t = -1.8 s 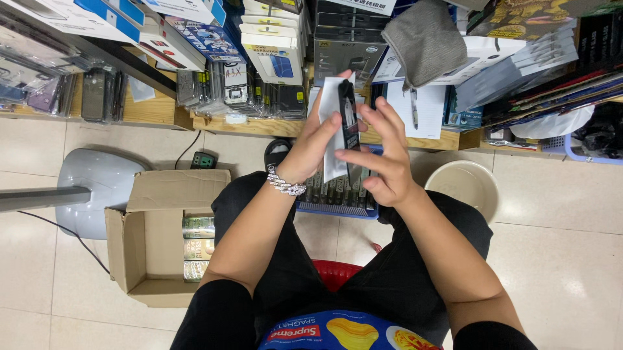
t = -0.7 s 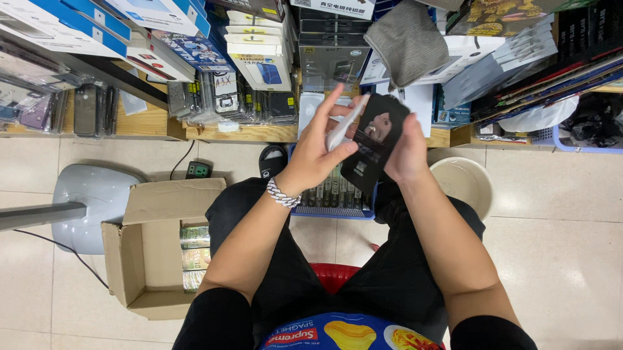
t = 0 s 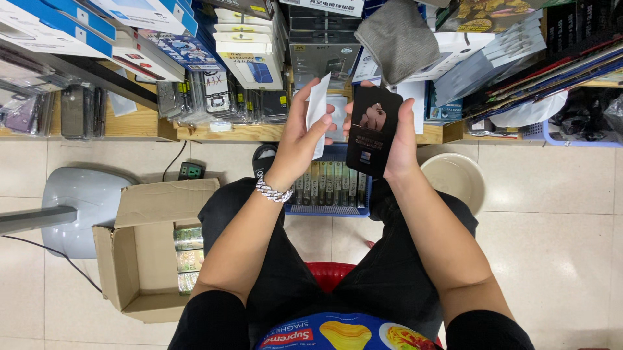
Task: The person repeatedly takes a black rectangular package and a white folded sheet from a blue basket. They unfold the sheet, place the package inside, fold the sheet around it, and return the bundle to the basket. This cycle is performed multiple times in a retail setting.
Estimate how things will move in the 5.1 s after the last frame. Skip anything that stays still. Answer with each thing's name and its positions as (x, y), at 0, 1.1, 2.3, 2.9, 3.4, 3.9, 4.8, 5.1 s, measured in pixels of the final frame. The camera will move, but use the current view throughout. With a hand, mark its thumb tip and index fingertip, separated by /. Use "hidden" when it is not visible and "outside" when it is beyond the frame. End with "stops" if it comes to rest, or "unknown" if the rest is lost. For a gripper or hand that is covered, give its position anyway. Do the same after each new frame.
black glass screen protector: (373, 130) (372, 136) (365, 132) (346, 127) (360, 153) (441, 112) (423, 122) (418, 121)
white paper sleeve: (317, 115) (315, 114) (330, 115) (317, 137) (334, 148) (342, 146) (332, 160) (337, 159)
left hand: (329, 121)/(316, 88) (326, 116)/(314, 90) (347, 138)/(330, 93) (326, 123)/(358, 121) (340, 143)/(374, 145) (344, 145)/(342, 154) (339, 140)/(350, 133) (343, 144)/(347, 146)
right hand: (414, 107)/(363, 90) (399, 105)/(359, 95) (398, 122)/(374, 85) (388, 116)/(383, 92) (396, 149)/(381, 94) (502, 93)/(467, 54) (474, 94)/(433, 63) (467, 94)/(428, 64)

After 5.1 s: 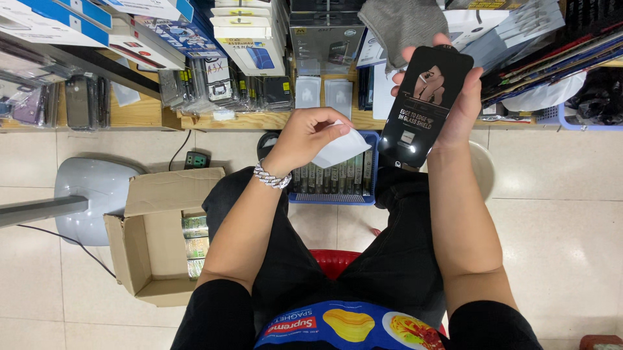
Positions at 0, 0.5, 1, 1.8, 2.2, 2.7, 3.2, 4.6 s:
black glass screen protector: (425, 107) (409, 104) (407, 104) (403, 99) (406, 91) (362, 86) hidden hidden
white paper sleeve: (341, 148) (340, 152) (340, 153) (362, 167) (363, 159) (348, 135) (333, 123) (335, 91)
left hand: (346, 132)/(351, 133) (353, 140)/(354, 140) (354, 143)/(357, 139) (362, 132)/(366, 153) (358, 133)/(366, 133) (334, 109)/(339, 106) (320, 97)/(324, 96) (322, 101)/(304, 82)
right hand: (478, 76)/(436, 44) (460, 77)/(428, 43) (456, 77)/(423, 46) (452, 70)/(423, 44) (462, 65)/(436, 35) (391, 91)/(373, 69) (349, 120)/(352, 87) (358, 95)/(369, 91)

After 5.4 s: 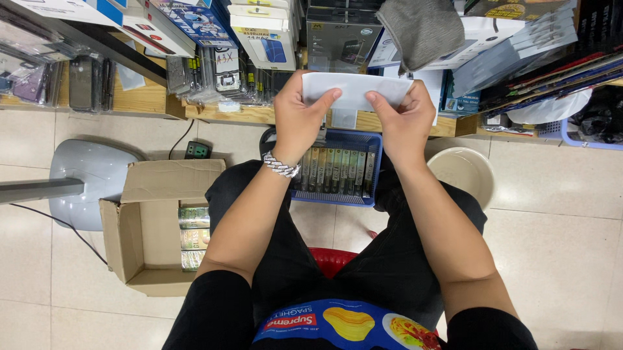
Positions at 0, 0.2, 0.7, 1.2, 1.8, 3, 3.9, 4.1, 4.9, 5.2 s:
white paper sleeve: (355, 91) (356, 88) (354, 87) (359, 91) (360, 94) (330, 97) (312, 100) (311, 101) (312, 100) (312, 95)
left hand: (341, 95)/(325, 83) (332, 90)/(324, 80) (328, 88)/(319, 72) (349, 102)/(330, 85) (348, 102)/(327, 90) (304, 94)/(314, 86) (375, 182)/(375, 160) (376, 190)/(376, 174) (384, 189)/(378, 190) (384, 185)/(380, 184)
right hand: (367, 97)/(389, 95) (377, 93)/(392, 90) (375, 96)/(402, 74) (372, 99)/(385, 90) (362, 99)/(389, 96) (359, 120)/(358, 108) (319, 111)/(313, 104) (321, 112)/(313, 105) (315, 117)/(314, 108) (296, 119)/(310, 91)

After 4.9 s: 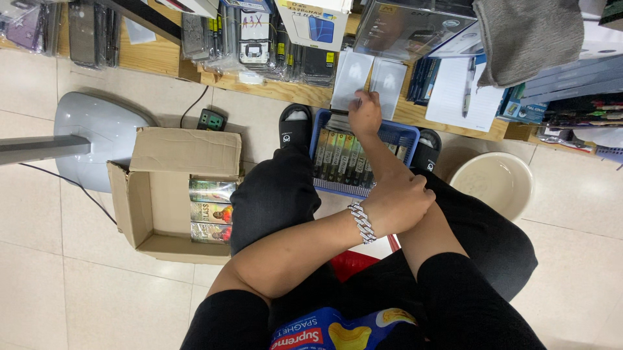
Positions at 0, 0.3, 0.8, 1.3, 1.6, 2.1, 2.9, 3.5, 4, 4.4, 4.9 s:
white paper sleeve: (387, 88) (387, 88) (387, 88) (387, 88) (386, 85) (393, 96) (424, 114) (373, 124) (362, 111) (376, 89) (381, 103)
left hand: (430, 210)/(421, 209) (430, 207)/(424, 203) (423, 194)/(427, 191) (435, 196)/(430, 199) (445, 211)/(430, 212) (486, 256)/(466, 246) outside (393, 151)/(387, 145) (377, 126)/(363, 122) (391, 110)/(385, 113) (359, 94)/(427, 74)
right hand: (353, 104)/(353, 92) (331, 102)/(352, 72) (332, 89)/(365, 56) (365, 77)/(398, 72) (373, 96)/(407, 95) (382, 104)/(394, 102) (423, 144)/(436, 136) (372, 275)/(398, 240) outside (423, 148)/(434, 128) (399, 160)/(388, 173)

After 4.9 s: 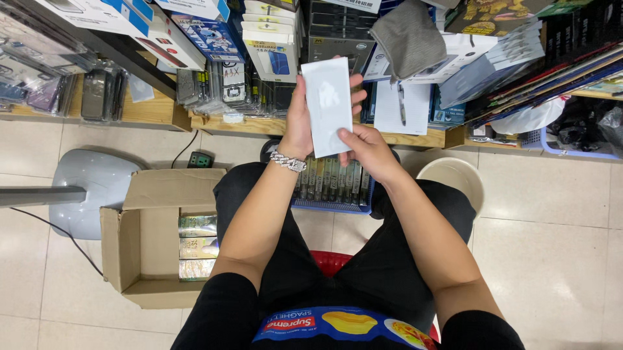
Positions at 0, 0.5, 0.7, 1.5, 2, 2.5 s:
white paper sleeve: (328, 107) (336, 113) (338, 111) (358, 151) (358, 166) (368, 169)
black glass screen protector: hidden hidden hidden (378, 107) (377, 115) (396, 110)
left hand: (300, 80)/(344, 68) (310, 93)/(366, 108) (315, 94)/(367, 107) (354, 121)/(386, 149) (352, 131)/(391, 162) (365, 142)/(400, 160)
right hand: (342, 134)/(338, 148) (344, 143)/(335, 148) (347, 145)/(339, 144) (384, 104)/(381, 107) (399, 112)/(365, 89) (426, 87)/(390, 78)

